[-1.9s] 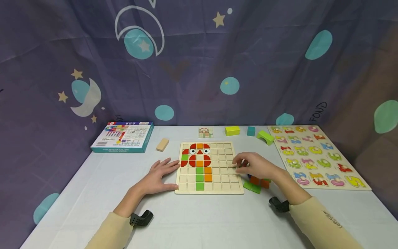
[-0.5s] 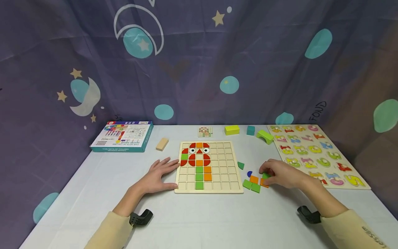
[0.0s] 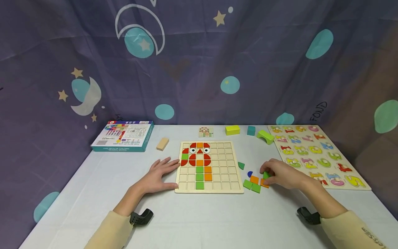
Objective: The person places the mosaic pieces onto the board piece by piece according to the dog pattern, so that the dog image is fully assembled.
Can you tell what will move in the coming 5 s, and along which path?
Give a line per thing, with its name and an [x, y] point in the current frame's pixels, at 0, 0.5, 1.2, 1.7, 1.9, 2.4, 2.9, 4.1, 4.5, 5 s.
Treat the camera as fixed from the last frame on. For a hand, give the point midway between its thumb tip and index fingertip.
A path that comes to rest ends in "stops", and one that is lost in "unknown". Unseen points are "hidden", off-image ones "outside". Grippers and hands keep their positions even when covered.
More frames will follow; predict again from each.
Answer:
light green square tile: [266, 176] [264, 175] [241, 167] [224, 167] [225, 166] [248, 167] [254, 167] hidden hidden hidden
orange square tile: [254, 180] [254, 180] [254, 180] [254, 180] [254, 180] [254, 180] [254, 180] [255, 179] [251, 173] [234, 167]
right hand: [267, 180] [267, 178] [247, 167] [228, 166] [229, 165] [251, 165] [260, 174] [257, 180] [254, 172] [237, 165]

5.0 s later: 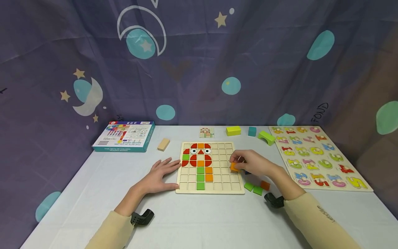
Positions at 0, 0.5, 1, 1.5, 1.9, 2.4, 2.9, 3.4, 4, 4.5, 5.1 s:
orange square tile: [234, 167] [222, 167] [217, 170] stops
orange square tile: [265, 185] [265, 185] [265, 185] [265, 185] [265, 185] [265, 185] [265, 184] [264, 179] [239, 171] [223, 173] [219, 175]
right hand: [238, 166] [225, 166] [220, 169] [221, 170] [240, 170] [262, 181] [267, 188] [266, 181] [243, 171] [226, 172] [222, 175]

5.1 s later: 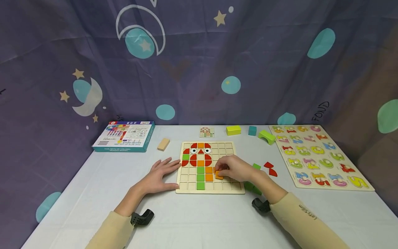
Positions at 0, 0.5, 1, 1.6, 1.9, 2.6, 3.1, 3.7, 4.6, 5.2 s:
right hand: [222, 175] [222, 176] [222, 179] [237, 169] [250, 165] [258, 168] [249, 165] [247, 166] [251, 168] [243, 163]

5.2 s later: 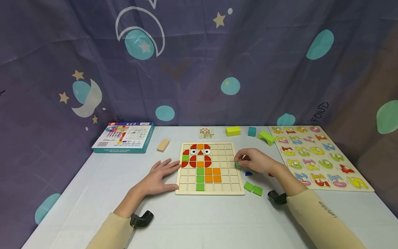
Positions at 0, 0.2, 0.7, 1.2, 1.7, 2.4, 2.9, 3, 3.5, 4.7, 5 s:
light green square tile: [256, 169] [256, 169] [256, 169] [256, 169] [256, 169] [256, 169] [256, 169] [256, 169] [255, 169] [235, 169] [231, 172]
teal quarter-circle tile: [238, 165] [233, 167] [225, 170] stops
right hand: [242, 164] [238, 166] [230, 169] [228, 171] [228, 172] [238, 166] [256, 166] [257, 167] [260, 171] [239, 168] [234, 170]

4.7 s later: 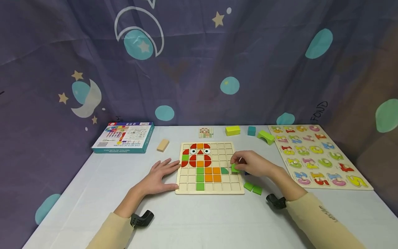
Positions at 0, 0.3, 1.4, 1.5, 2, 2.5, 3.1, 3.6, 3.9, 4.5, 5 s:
light green square tile: [235, 169] [231, 171] [226, 177] stops
light green square tile: [249, 186] [249, 186] [249, 186] [249, 186] [249, 186] [249, 186] [248, 184] [240, 180] [230, 182] [227, 185] [227, 187]
right hand: [239, 167] [234, 170] [230, 177] [230, 177] [235, 176] [249, 183] [252, 186] [244, 179] [233, 181] [231, 185] [231, 186]

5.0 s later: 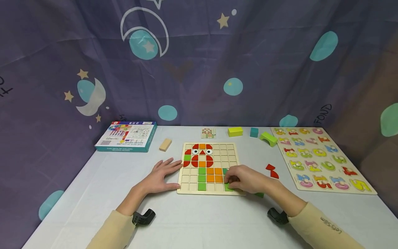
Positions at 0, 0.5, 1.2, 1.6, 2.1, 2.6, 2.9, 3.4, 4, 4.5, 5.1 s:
red quarter-circle tile: [271, 167] [271, 167] [271, 167] [271, 167] [271, 167] [271, 167] [270, 166] [266, 167] [265, 166] [261, 165] [250, 158]
right hand: [232, 186] [246, 175] [261, 187] [262, 193] [269, 179] [275, 170] [275, 169] [271, 169] [267, 169] [263, 167] [254, 160]

